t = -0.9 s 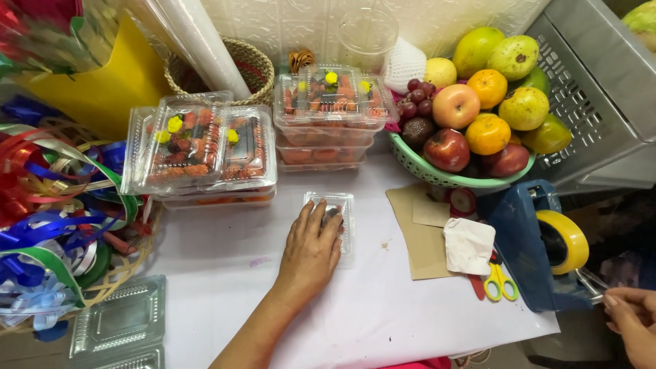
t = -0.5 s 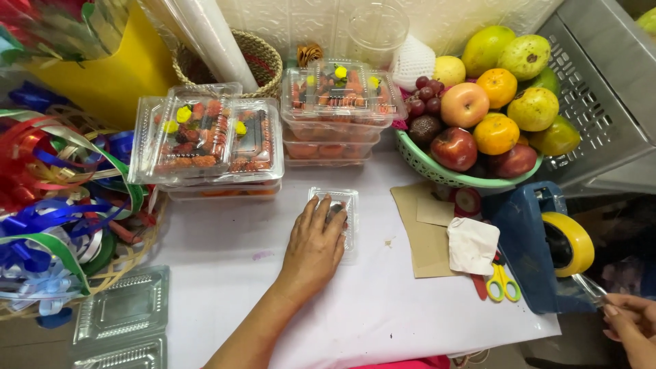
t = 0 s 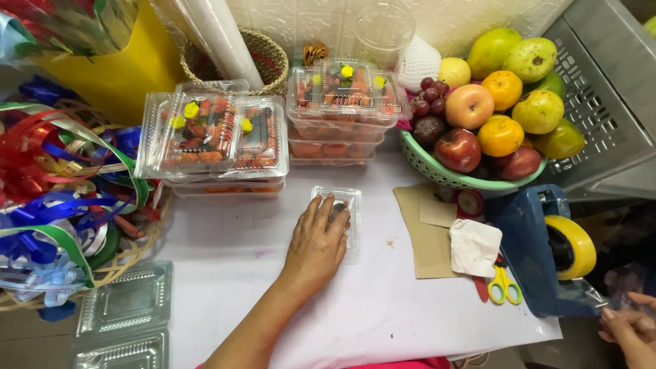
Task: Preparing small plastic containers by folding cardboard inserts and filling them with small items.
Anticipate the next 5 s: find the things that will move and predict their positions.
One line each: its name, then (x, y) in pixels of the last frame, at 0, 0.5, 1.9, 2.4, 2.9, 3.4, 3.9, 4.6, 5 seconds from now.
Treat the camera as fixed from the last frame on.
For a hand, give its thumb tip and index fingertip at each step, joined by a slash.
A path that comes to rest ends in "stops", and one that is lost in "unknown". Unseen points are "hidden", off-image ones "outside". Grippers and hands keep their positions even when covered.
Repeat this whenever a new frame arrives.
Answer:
right hand: (605, 315)/(633, 294) (600, 313)/(617, 301) (609, 305)/(597, 307) (604, 309)/(607, 316) (603, 307)/(612, 313) (609, 311)/(612, 311) (606, 317)/(609, 311) (612, 315)/(611, 322) (605, 317)/(612, 323)

